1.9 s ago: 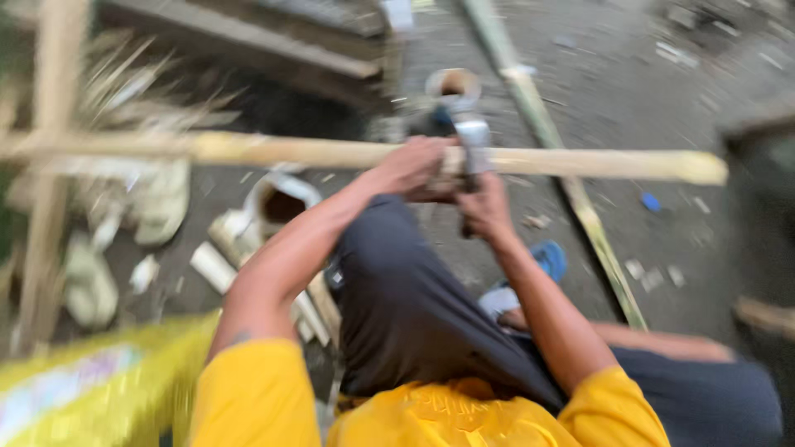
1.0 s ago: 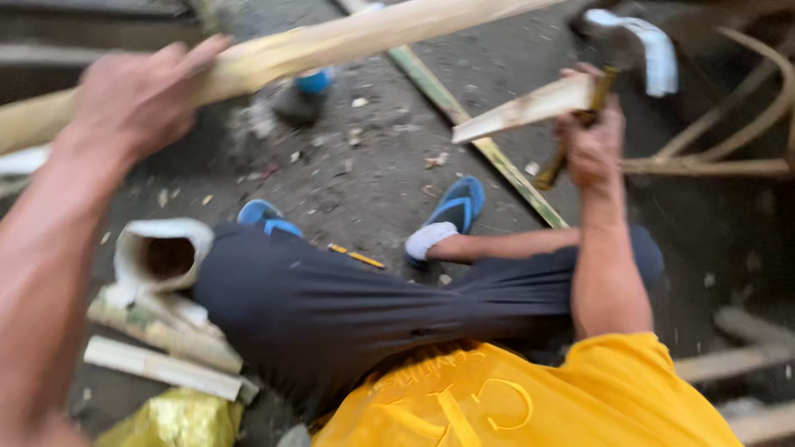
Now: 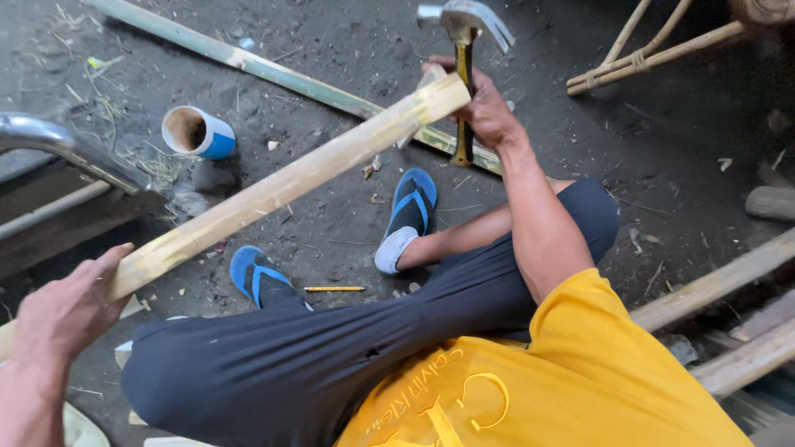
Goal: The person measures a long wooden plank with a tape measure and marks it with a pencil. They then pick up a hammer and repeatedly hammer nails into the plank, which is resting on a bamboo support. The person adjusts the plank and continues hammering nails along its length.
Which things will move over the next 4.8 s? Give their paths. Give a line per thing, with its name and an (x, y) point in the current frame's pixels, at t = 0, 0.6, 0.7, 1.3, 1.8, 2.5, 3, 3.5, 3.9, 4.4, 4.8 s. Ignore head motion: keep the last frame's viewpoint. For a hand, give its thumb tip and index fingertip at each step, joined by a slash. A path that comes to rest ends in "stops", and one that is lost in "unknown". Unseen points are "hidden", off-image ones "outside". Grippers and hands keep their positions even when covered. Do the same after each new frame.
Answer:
claw hammer with yellow and black handle: (463, 68) (479, 41) (481, 30) (481, 50) (495, 74) (502, 57) (486, 59) (486, 55) (516, 73) (504, 107) (510, 130)
long pale bamboo plank: (230, 214) (217, 185) (203, 184) (201, 213) (199, 216) (197, 224) (254, 205) (254, 199) (219, 215) (292, 155) (330, 146)
short split bamboo piece: (417, 112) (429, 81) (426, 73) (429, 96) (470, 127) (454, 111) (435, 114) (444, 104) (458, 118) (435, 115) (436, 114)
left hand: (124, 293)/(124, 248) (121, 254)/(130, 217) (125, 238)/(136, 205) (173, 256)/(166, 207) (153, 247)/(158, 213) (182, 242)/(183, 207) (174, 270)/(172, 238) (166, 269)/(164, 239) (197, 239)/(196, 213) (216, 348)/(205, 347) (191, 358)/(200, 357)
right hand: (436, 112)/(432, 68) (451, 74)/(461, 33) (458, 63)/(463, 31) (464, 77)/(463, 51) (481, 97)/(470, 66) (480, 87)/(473, 53) (474, 95)/(456, 60) (468, 91)/(461, 55) (498, 78)/(496, 66) (475, 78)/(471, 64) (472, 81)/(470, 68)

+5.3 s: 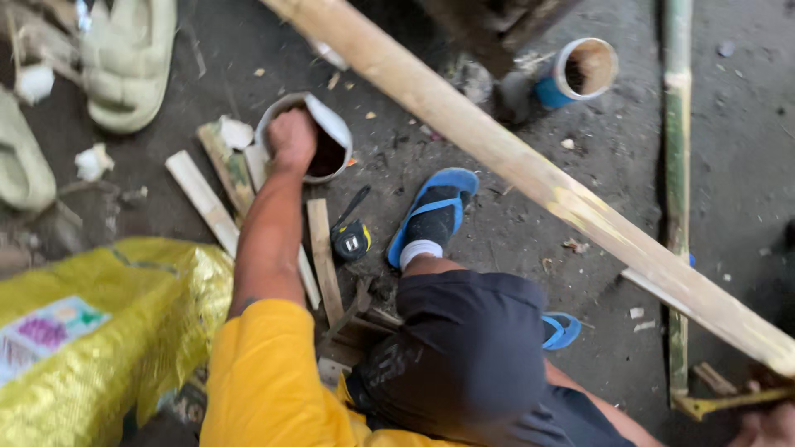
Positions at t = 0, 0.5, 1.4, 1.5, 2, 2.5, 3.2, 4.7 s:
claw hammer with yellow and black handle: (752, 400) (749, 378) (745, 356) (759, 363) (749, 359) (761, 365) outside outside
long pale bamboo plank: (540, 180) (494, 153) (635, 231) (651, 237) (688, 274) (715, 287) (690, 270) (673, 264)
short split bamboo piece: (677, 302) (686, 313) (708, 338) (728, 343) hidden hidden (758, 369) hidden
left hand: (298, 123)/(300, 128) (331, 134)/(339, 116) outside outside (782, 358)/(790, 352) (784, 365)/(792, 361) outside (776, 371)/(794, 357)
right hand: (788, 359)/(790, 343) (757, 369)/(763, 353) (747, 354)/(750, 329) (753, 364)/(768, 335) (732, 352)/(765, 331) (752, 371)/(769, 332) outside outside

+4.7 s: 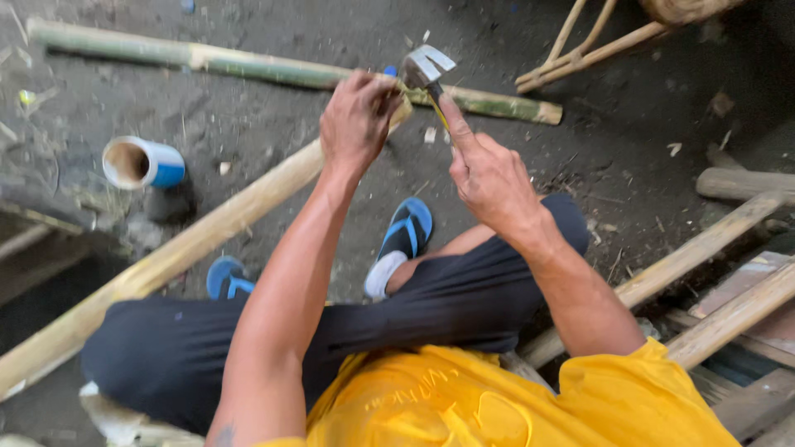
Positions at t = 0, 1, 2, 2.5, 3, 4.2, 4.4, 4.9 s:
claw hammer with yellow and black handle: (441, 106) (483, 97) (663, 160) (446, 33) (455, 85) (417, 114) (422, 71) (465, 52)
long pale bamboo plank: (174, 257) (168, 251) (170, 249) (164, 264) (242, 152) (223, 168) (195, 196) (141, 248)
short split bamboo piece: hidden hidden hidden hidden (404, 102) (373, 112) (375, 107) (409, 115)
small metal nail: hidden hidden hidden hidden hidden hidden (39, 386) (66, 151)
left hand: (405, 104)/(392, 84) (410, 115)/(385, 82) (421, 115)/(383, 97) (362, 123)/(336, 71) (119, 385)/(119, 385) (148, 351)/(149, 349) (21, 392)/(11, 382) (92, 188)/(56, 124)
right hand: (460, 156)/(458, 96) (484, 156)/(508, 93) (521, 145)/(553, 84) (447, 58)/(457, 36) (436, 36)/(445, 30) (348, 62)/(353, 56) (396, 44)/(400, 38) (438, 59)/(444, 53)

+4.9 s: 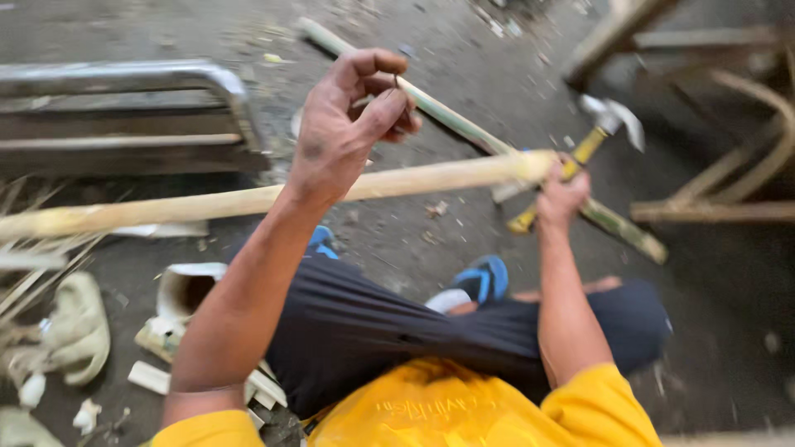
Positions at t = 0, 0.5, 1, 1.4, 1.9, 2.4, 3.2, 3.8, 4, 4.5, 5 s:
claw hammer with yellow and black handle: (575, 161) (567, 187) (600, 187) (587, 177) (602, 199) (557, 194) (551, 196) (607, 183) (554, 199) (482, 159) (389, 168)
long pale bamboo plank: (273, 197) (297, 202) (317, 194) (319, 191) (309, 196) (296, 199) (292, 205) (290, 204) (292, 204) (286, 213) (320, 209)
short split bamboo piece: (512, 190) (501, 184) (501, 180) (501, 178) hidden hidden hidden hidden hidden hidden (501, 203)
small metal nail: (396, 82) (513, 158) (517, 161) (520, 161) hidden hidden hidden hidden hidden hidden hidden
left hand: (396, 104)/(397, 69) (512, 158)/(514, 153) (516, 159)/(517, 155) (517, 159)/(517, 155) (518, 162)/(517, 158) (494, 158)/(504, 135) (488, 158)/(501, 127) (492, 156)/(507, 121) (497, 155)/(509, 120) (391, 152)/(385, 142) outside
right hand: (552, 159)/(558, 157) (548, 194)/(552, 187) (582, 229)/(601, 197) (576, 218)/(597, 186) (564, 216)/(579, 193) (559, 214)/(573, 208) (553, 213)/(567, 214) (572, 219)/(580, 221) (553, 222)/(564, 224) (472, 184)/(478, 162) (391, 191)/(391, 174)

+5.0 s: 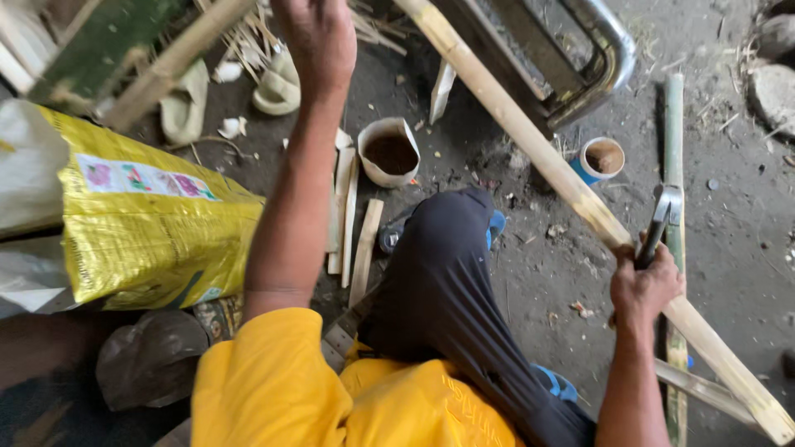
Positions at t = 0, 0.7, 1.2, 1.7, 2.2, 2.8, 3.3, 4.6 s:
claw hammer with yellow and black handle: (652, 242) (639, 194) (626, 190) (631, 182) (644, 191) (615, 211) (606, 197) (563, 290)
long pale bamboo plank: (571, 186) (573, 161) (540, 147) (582, 163) (588, 159) (581, 164) stops
short split bamboo piece: (702, 391) (703, 347) (695, 335) (687, 335) (686, 330) (679, 341) stops
short split bamboo piece: (349, 221) (349, 221) (349, 221) (349, 221) (337, 174) (483, 100) (543, 187) (558, 267)
left hand: outside (388, 131)/(390, 130) (400, 134)/(399, 135) (368, 121)/(366, 112) (334, 159)/(334, 157) (477, 110)/(494, 96) (505, 161)/(523, 153) (433, 100)/(436, 100)
right hand: (624, 252)/(642, 244) (609, 204)/(619, 196) (600, 198)/(615, 186) (606, 192)/(615, 183) (622, 188)/(633, 174) (577, 205)/(584, 204) (552, 191)/(582, 187) (551, 267)/(577, 271)

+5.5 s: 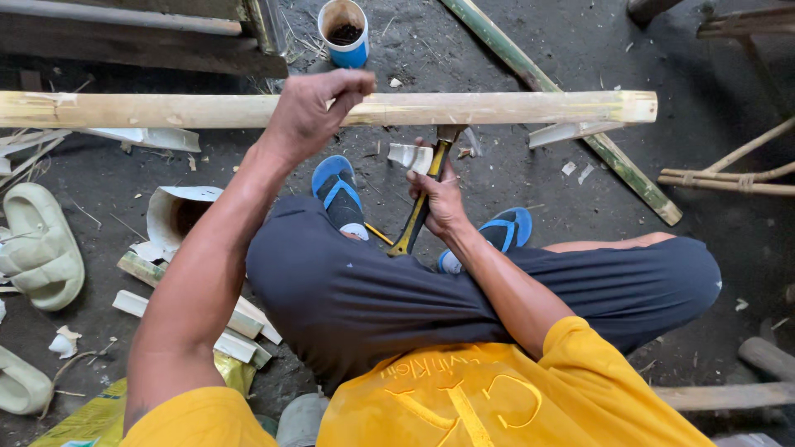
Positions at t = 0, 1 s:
claw hammer with yellow and black handle: (430, 180) (400, 131)
short split bamboo piece: (412, 158) (380, 121)
left hand: (365, 94)/(371, 78) (365, 119)/(359, 105)
right hand: (409, 174)/(422, 142) (379, 121)/(385, 111)

